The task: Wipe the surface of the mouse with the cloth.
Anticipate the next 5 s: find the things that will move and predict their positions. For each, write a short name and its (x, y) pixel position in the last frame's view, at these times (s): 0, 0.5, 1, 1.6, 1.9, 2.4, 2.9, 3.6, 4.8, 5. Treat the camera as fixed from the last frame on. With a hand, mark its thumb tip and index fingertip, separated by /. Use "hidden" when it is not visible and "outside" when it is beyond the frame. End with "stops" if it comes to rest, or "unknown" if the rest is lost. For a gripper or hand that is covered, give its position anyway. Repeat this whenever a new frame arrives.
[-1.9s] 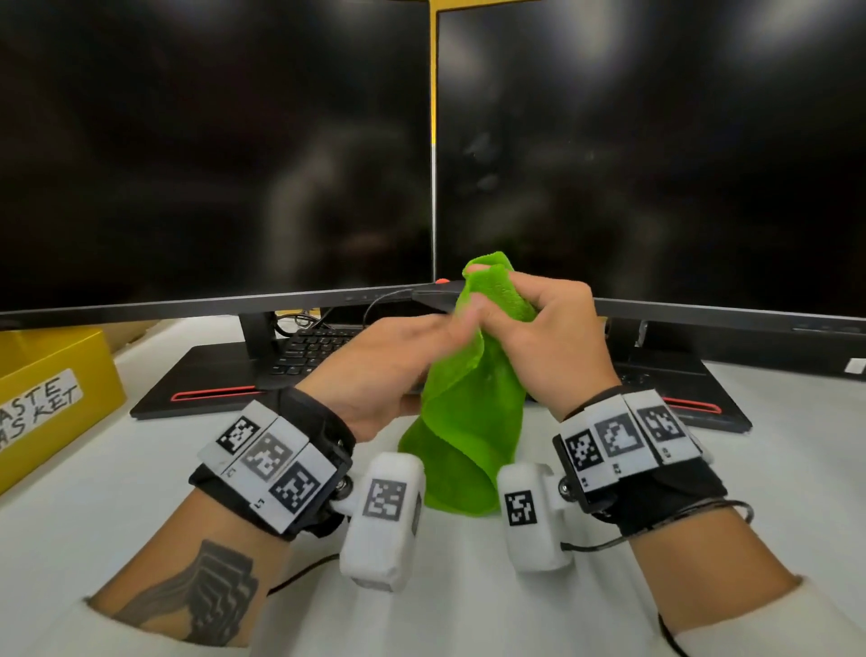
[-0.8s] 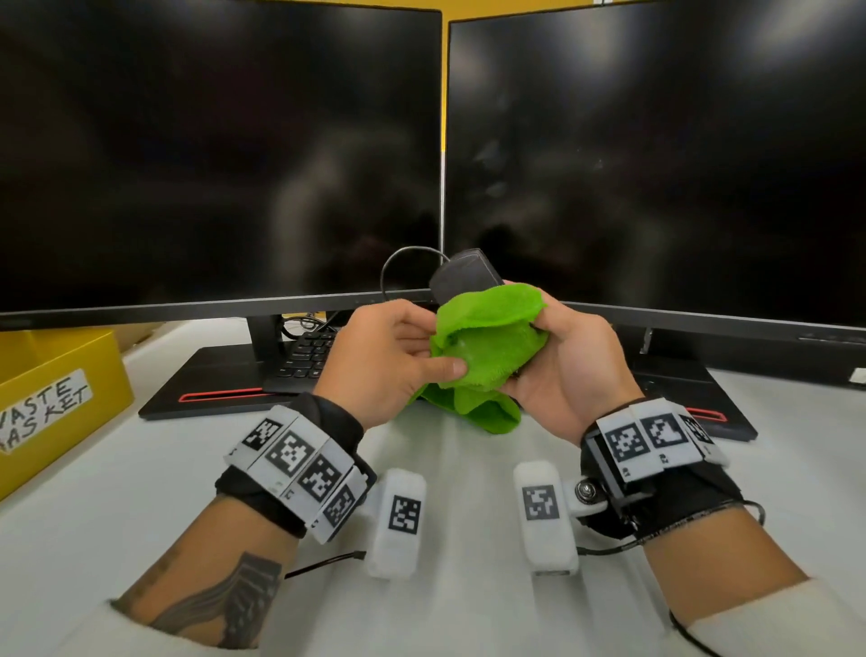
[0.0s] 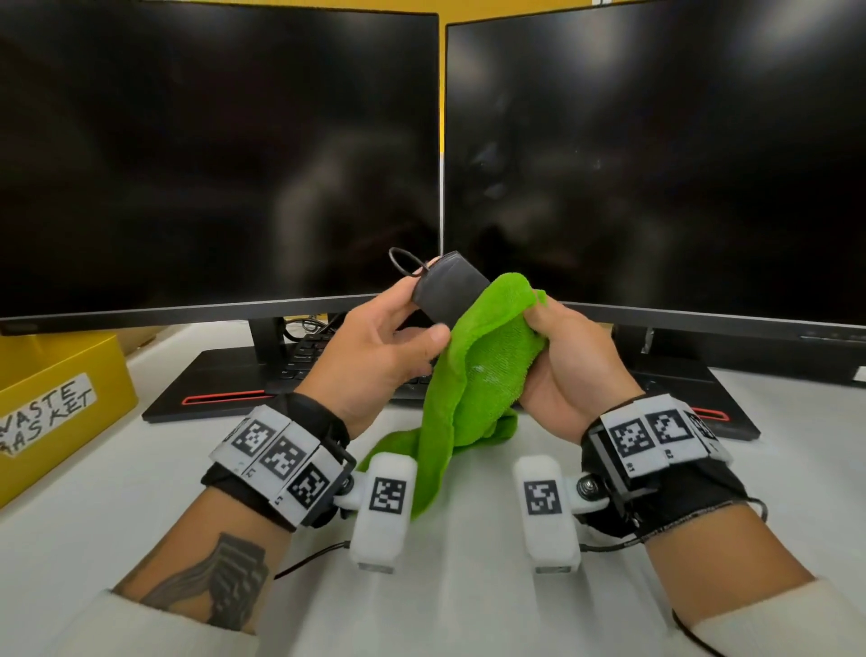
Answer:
black wired computer mouse: (457, 295) (452, 319) (443, 321) (445, 326) (431, 325) (450, 339) (446, 322) (459, 333) stops
green microfiber cloth: (476, 377) (476, 406) (509, 379) (498, 391) (481, 403) (497, 407) (490, 407) (498, 405) (504, 404) (517, 388)
left hand: (444, 332)/(449, 282) (463, 376)/(461, 279) (449, 340)/(442, 274) (450, 344)/(449, 279) (454, 351)/(452, 280) (459, 366)/(461, 288) (467, 373)/(455, 285) (487, 376)/(467, 292) (481, 375)/(471, 289) (472, 366)/(461, 280)
right hand: (523, 304)/(485, 296) (492, 327)/(460, 325) (571, 279)/(574, 259) (480, 336)/(489, 327) (459, 356)/(480, 353) (476, 344)/(503, 352) (466, 363)/(487, 361) (482, 345)/(491, 353) (486, 331)/(490, 338) (522, 295)/(509, 310)

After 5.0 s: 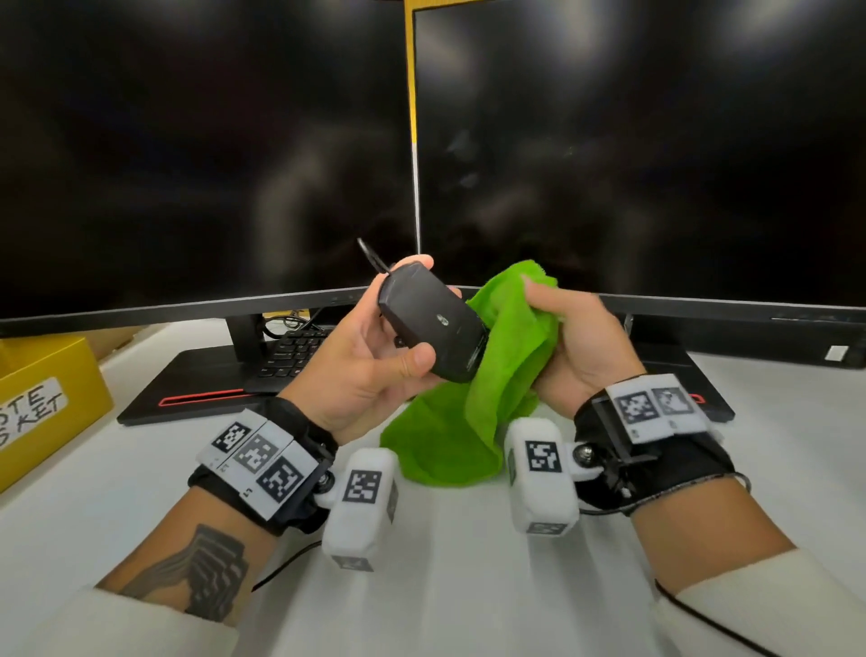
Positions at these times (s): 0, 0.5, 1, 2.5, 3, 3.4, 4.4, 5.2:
black wired computer mouse: (433, 321) (412, 301) (411, 303) (419, 311) (410, 305) (415, 312) (412, 313) (417, 319)
green microfiber cloth: (495, 377) (486, 375) (467, 388) (482, 387) (501, 358) (503, 365) (466, 409) (467, 420)
left hand: (445, 355)/(436, 270) (421, 336)/(411, 252) (425, 340)/(414, 257) (426, 351)/(415, 268) (413, 345)/(404, 260) (419, 342)/(412, 263) (428, 342)/(417, 270) (427, 352)/(421, 273)
right hand: (496, 283)/(487, 299) (492, 315)/(471, 296) (458, 342)/(449, 316) (489, 300)/(473, 307) (546, 319)/(505, 283) (549, 309)/(561, 330) (465, 351)/(463, 337) (472, 355)/(468, 349)

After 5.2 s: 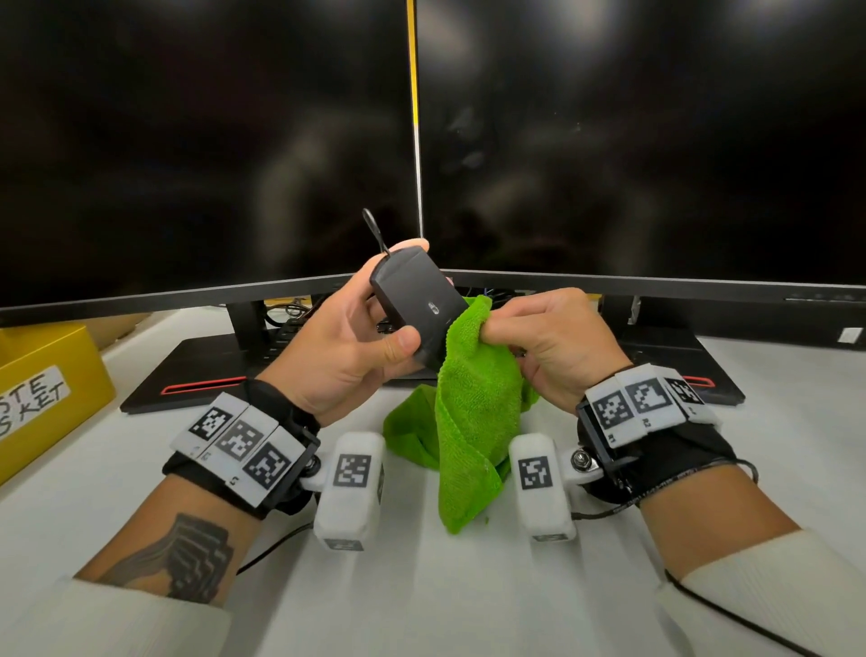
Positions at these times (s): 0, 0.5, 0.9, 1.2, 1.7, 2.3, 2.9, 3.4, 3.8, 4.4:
black wired computer mouse: (419, 303) (432, 322) (420, 310) (424, 311) (433, 326) (418, 305) (416, 300) (419, 299) (413, 291) (429, 297)
green microfiber cloth: (472, 406) (479, 405) (473, 404) (478, 408) (483, 410) (504, 369) (483, 401) (491, 390) (458, 393) (457, 390)
left hand: (431, 336)/(423, 256) (440, 349)/(446, 277) (426, 333)/(429, 267) (431, 336)/(430, 265) (438, 346)/(446, 282) (410, 341)/(419, 256) (423, 328)/(421, 251) (423, 328)/(419, 248) (434, 323)/(424, 255) (445, 330)/(450, 286)
right hand: (477, 340)/(472, 335) (482, 329)/(483, 331) (463, 333)/(466, 324) (470, 345)/(468, 333) (479, 339)/(484, 339) (541, 304)/(508, 272) (484, 312)/(474, 307) (510, 311)/(509, 303) (444, 343)/(459, 308) (457, 300)/(484, 314)

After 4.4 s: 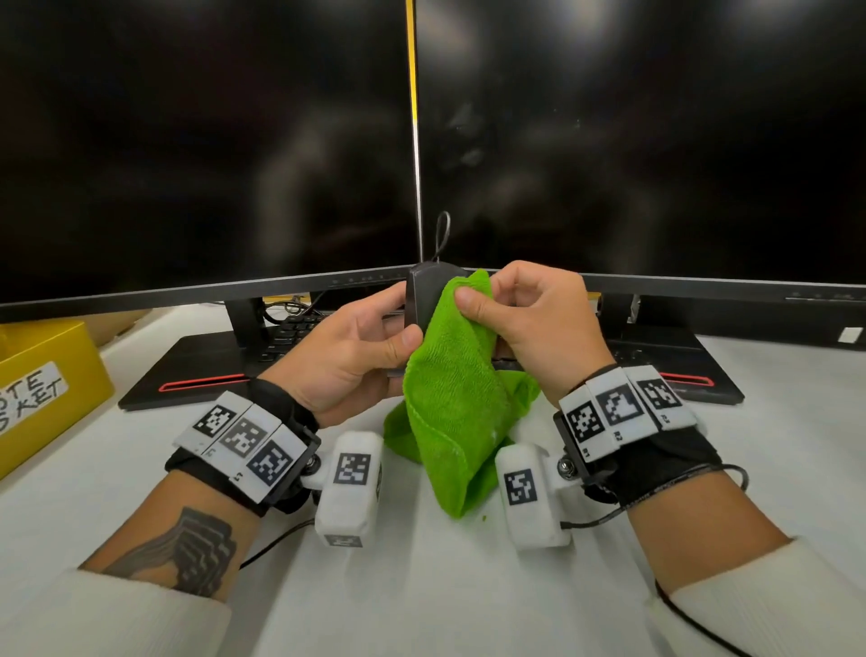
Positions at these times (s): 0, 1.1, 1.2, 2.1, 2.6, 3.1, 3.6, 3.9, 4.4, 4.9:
black wired computer mouse: (428, 294) hidden hidden (452, 312) (448, 328) (442, 311) (450, 338) (442, 334) (446, 327) (456, 315)
green microfiber cloth: (455, 387) (457, 395) (457, 393) (476, 383) (495, 364) (469, 382) (490, 379) (481, 382) (477, 379) (476, 387)
left hand: (443, 328)/(448, 283) (450, 366)/(460, 315) (449, 364)/(459, 314) (452, 347)/(471, 296) (415, 327)/(436, 276) (437, 342)/(461, 288) (430, 330)/(451, 277) (427, 329)/(454, 275) (430, 328)/(456, 273) (467, 343)/(463, 276)
right hand: (455, 298)/(483, 311) (432, 322)/(478, 305) (438, 315)/(485, 307) (475, 298)/(475, 294) (523, 282)/(490, 258) (467, 295)/(474, 286) (500, 296)/(475, 268) (483, 312)/(469, 279) (481, 297)/(463, 283) (474, 273)/(452, 284)

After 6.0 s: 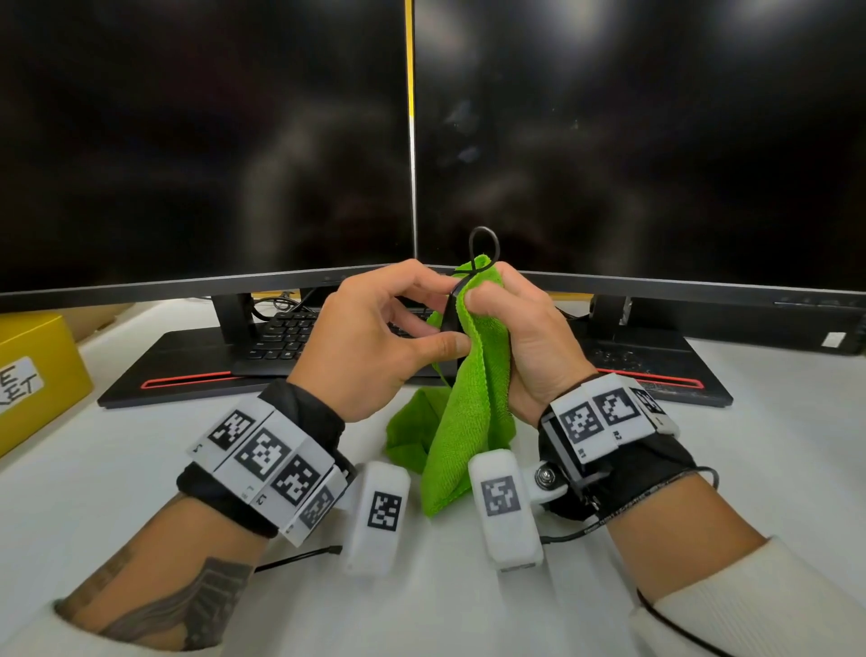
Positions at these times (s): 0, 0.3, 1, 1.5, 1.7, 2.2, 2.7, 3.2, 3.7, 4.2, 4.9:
right hand: (458, 295)/(456, 291) (455, 296)/(454, 292) (455, 298)/(451, 288) (454, 297)/(453, 285) (453, 296)/(451, 286) (453, 300)/(452, 287) (454, 298)/(453, 285) (453, 298)/(463, 295) (462, 292)/(460, 291) (486, 283)/(484, 299) (458, 293)/(453, 285)

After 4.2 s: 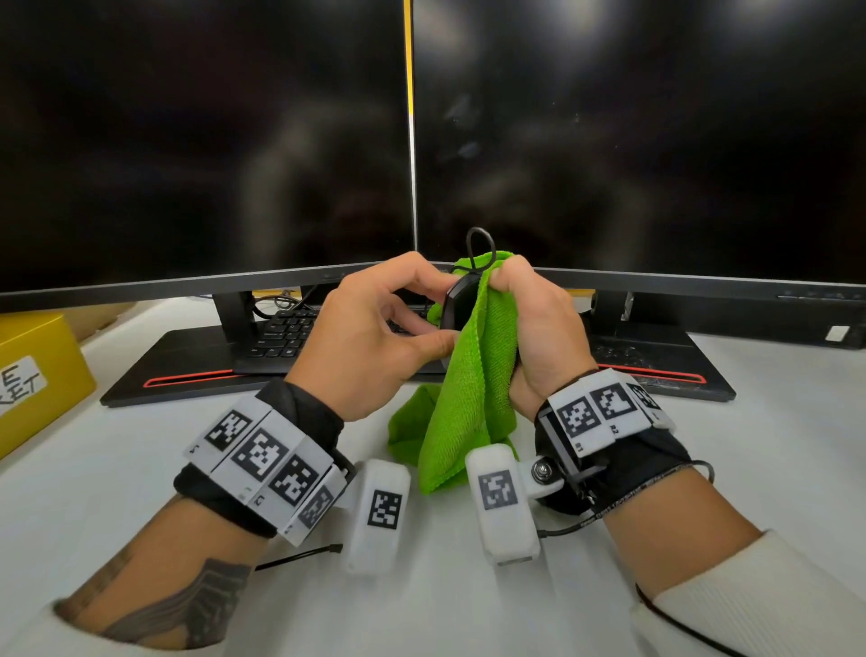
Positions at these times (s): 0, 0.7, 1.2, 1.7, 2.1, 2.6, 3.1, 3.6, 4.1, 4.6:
black wired computer mouse: (459, 310) (451, 311) (451, 311) (451, 313) (459, 308) (448, 312) (450, 314) (455, 310) (443, 307) (421, 290)
green microfiber cloth: (476, 375) (473, 378) (473, 379) (474, 380) (477, 378) (471, 381) (473, 380) (475, 376) (482, 359) (487, 329)
left hand: (467, 340)/(463, 296) (466, 342)/(459, 298) (465, 338)/(461, 293) (464, 340)/(462, 301) (467, 344)/(458, 300) (465, 342)/(458, 298) (466, 343)/(459, 299) (466, 343)/(462, 302) (421, 316)/(431, 273) (392, 306)/(397, 267)
right hand: (488, 278)/(486, 295) (459, 288)/(455, 281) (460, 291)/(453, 279) (466, 291)/(456, 283) (477, 291)/(462, 280) (458, 290)/(451, 281) (464, 290)/(456, 282) (479, 283)/(476, 291) (505, 265)/(469, 271) (545, 253)/(482, 237)

